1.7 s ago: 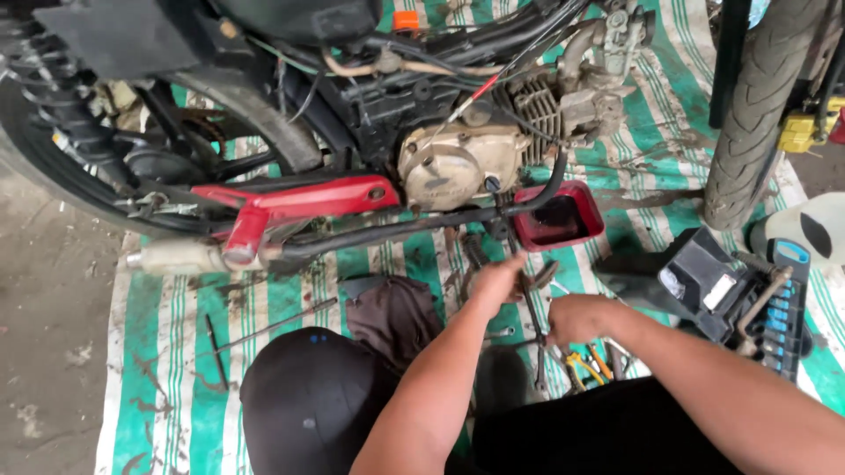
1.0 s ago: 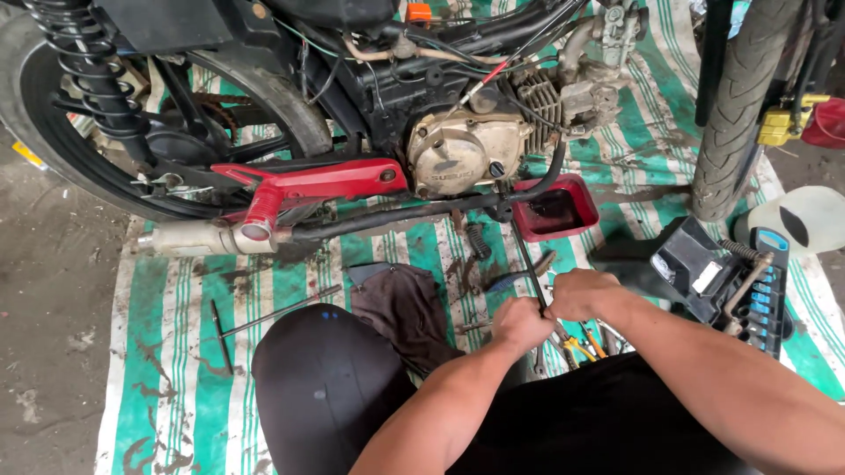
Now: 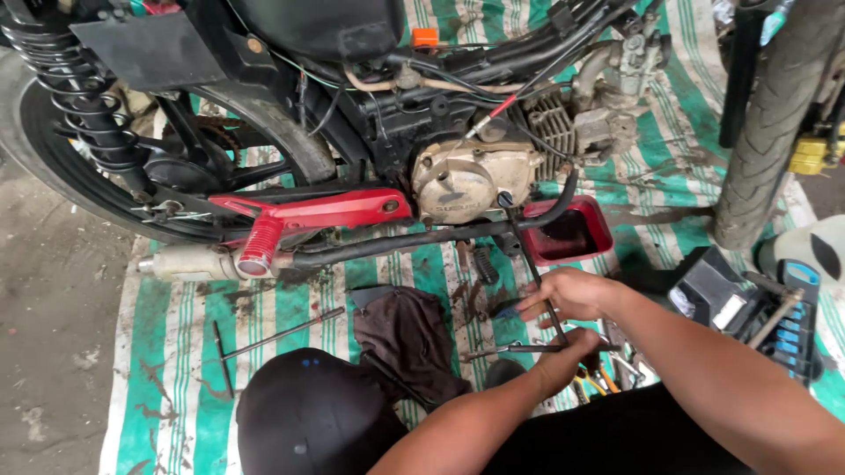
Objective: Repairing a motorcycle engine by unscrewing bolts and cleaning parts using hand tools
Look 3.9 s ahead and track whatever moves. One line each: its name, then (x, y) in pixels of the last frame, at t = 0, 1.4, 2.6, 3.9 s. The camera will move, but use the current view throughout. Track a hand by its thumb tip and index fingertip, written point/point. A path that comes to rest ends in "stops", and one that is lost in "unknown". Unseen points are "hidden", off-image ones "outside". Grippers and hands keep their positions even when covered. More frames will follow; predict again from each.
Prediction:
black T-handle socket wrench: (547, 301) (546, 319) stops
left hand: (592, 338)/(602, 350) (532, 262)/(526, 265) stops
right hand: (548, 299)/(537, 297) (529, 300)/(528, 293) (533, 303)/(526, 291) (522, 299)/(521, 294)

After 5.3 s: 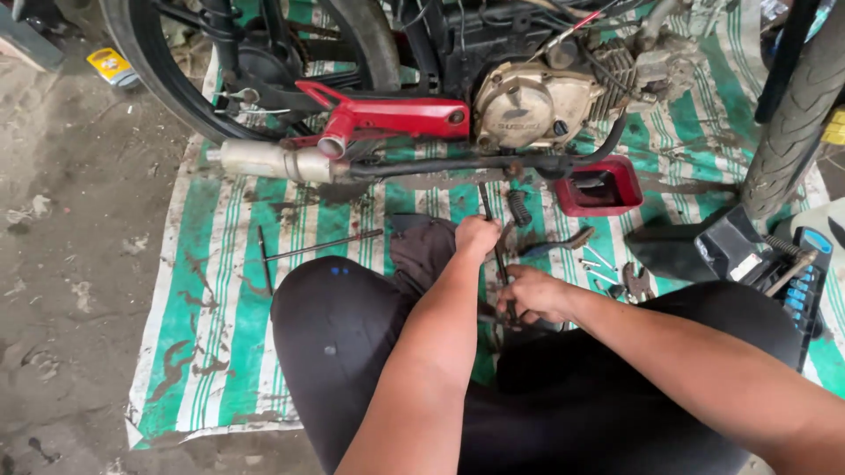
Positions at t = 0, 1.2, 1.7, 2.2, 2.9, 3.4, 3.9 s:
black T-handle socket wrench: (500, 261) (502, 249) (505, 245) (498, 257) (488, 247) (491, 238) (489, 252)
left hand: (501, 220)/(496, 227) (512, 232)/(500, 213) (508, 231)/(498, 211) (505, 272)/(497, 274) (487, 299)/(473, 299) (522, 280)/(503, 286) (472, 211)/(468, 220)
right hand: (499, 293)/(498, 284) (503, 262)/(500, 258) (493, 267)/(498, 264) (503, 315)/(524, 316) (499, 292)/(516, 302) (504, 243)/(499, 245) (483, 250)/(486, 243)

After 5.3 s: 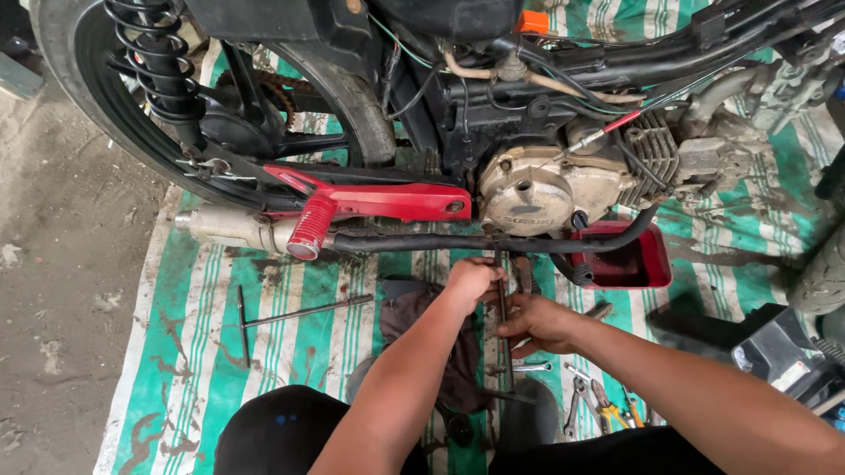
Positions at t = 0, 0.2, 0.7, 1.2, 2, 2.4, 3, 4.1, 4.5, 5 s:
left hand: (506, 270)/(496, 262) (506, 263)/(499, 260) (514, 265)/(501, 262) (504, 270)/(493, 265) (506, 262)/(498, 259) (502, 264)/(496, 258) (501, 277)/(488, 250) (479, 233)/(466, 239) (475, 237)/(469, 239) (470, 254)/(461, 254)
right hand: (497, 328)/(498, 312) (497, 326)/(496, 314) (497, 324)/(499, 317) (496, 328)/(495, 319) (492, 332)/(495, 310) (491, 329)/(492, 309) (490, 330)/(494, 324) (514, 452)/(524, 450) (572, 349)/(578, 355) (554, 231)/(572, 229)

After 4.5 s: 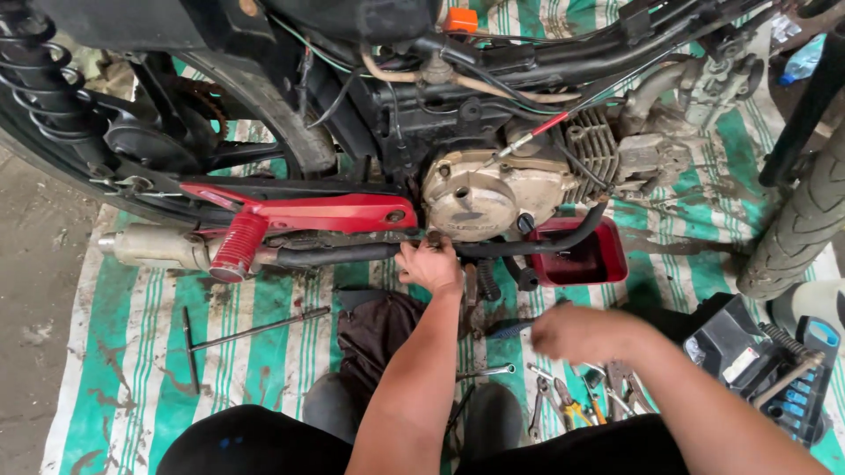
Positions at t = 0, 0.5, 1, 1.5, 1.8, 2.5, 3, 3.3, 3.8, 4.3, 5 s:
left hand: (444, 236)/(438, 239) (439, 254)/(430, 255) (443, 295)/(436, 297) (461, 305)/(465, 295) (466, 302)/(464, 303) (452, 306)/(460, 309) (415, 237)/(425, 247) (409, 241)/(417, 249) (397, 328)/(395, 330) (377, 336)/(370, 332) (376, 346)/(378, 337)
right hand: (540, 348)/(547, 353) (522, 226)/(540, 224) (527, 227)/(538, 233) (555, 237)/(558, 236) (529, 231)/(546, 233) (552, 252)/(552, 243) (564, 219)/(566, 222) (565, 230)/(565, 235) (537, 300)/(541, 299) (538, 289)/(542, 301) (521, 417)/(512, 403)

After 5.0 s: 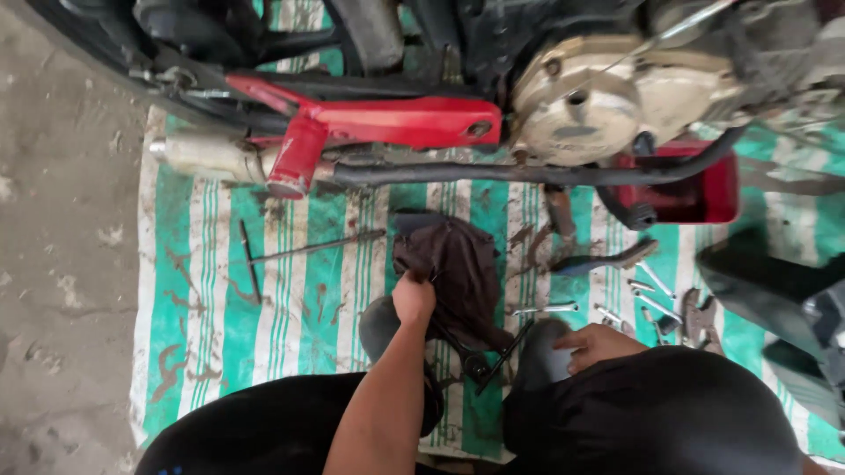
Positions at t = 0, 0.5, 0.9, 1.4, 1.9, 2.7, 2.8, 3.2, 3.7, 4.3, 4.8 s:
left hand: (419, 276)/(422, 267) (464, 162)/(479, 165) (503, 125)/(495, 127) (480, 109)/(490, 52) (483, 113)/(496, 62) (439, 259)/(443, 259) (432, 249)/(434, 250) (473, 235)/(470, 235) (443, 294)/(441, 286) (459, 320)/(456, 324) (448, 299)/(446, 287)
right hand: (567, 359)/(557, 343) (677, 119)/(668, 141) (670, 137)/(655, 153) (672, 143)/(656, 155) (664, 214)/(657, 230) (522, 296)/(532, 289) (533, 298)/(541, 291) (548, 232)/(552, 229) (595, 60)/(607, 43) (603, 41)/(620, 41) (589, 39)/(616, 38)

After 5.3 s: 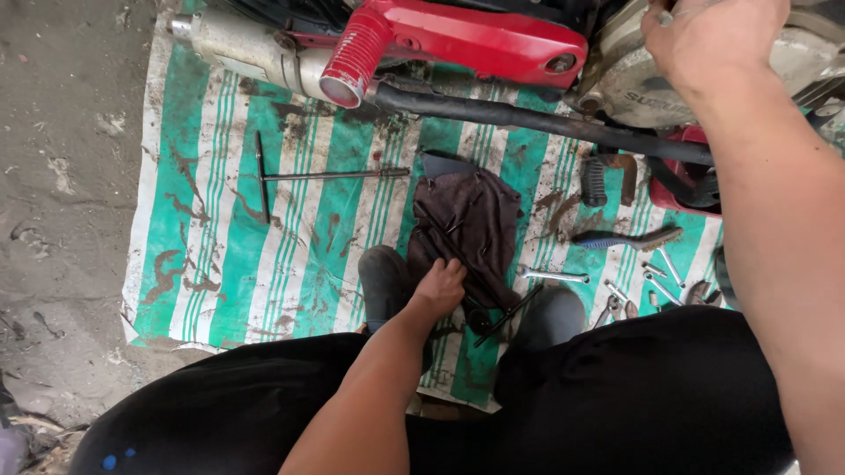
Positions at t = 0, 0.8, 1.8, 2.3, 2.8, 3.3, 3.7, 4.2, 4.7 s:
left hand: (458, 287)/(455, 284) (452, 250)/(444, 239) (549, 156)/(552, 145) (626, 47)/(644, 30) (643, 29)/(632, 24) (645, 34)/(657, 8) (647, 37)/(653, 25) (613, 83)/(604, 77) (466, 247)/(462, 242)
right hand: outside/(685, 12) (668, 3)/outside (692, 92)/(709, 85) (570, 343)/(575, 319) (567, 322)/(576, 305) (564, 312)/(575, 299) (561, 307)/(569, 296) (546, 309)/(551, 289) (550, 311)/(551, 293)

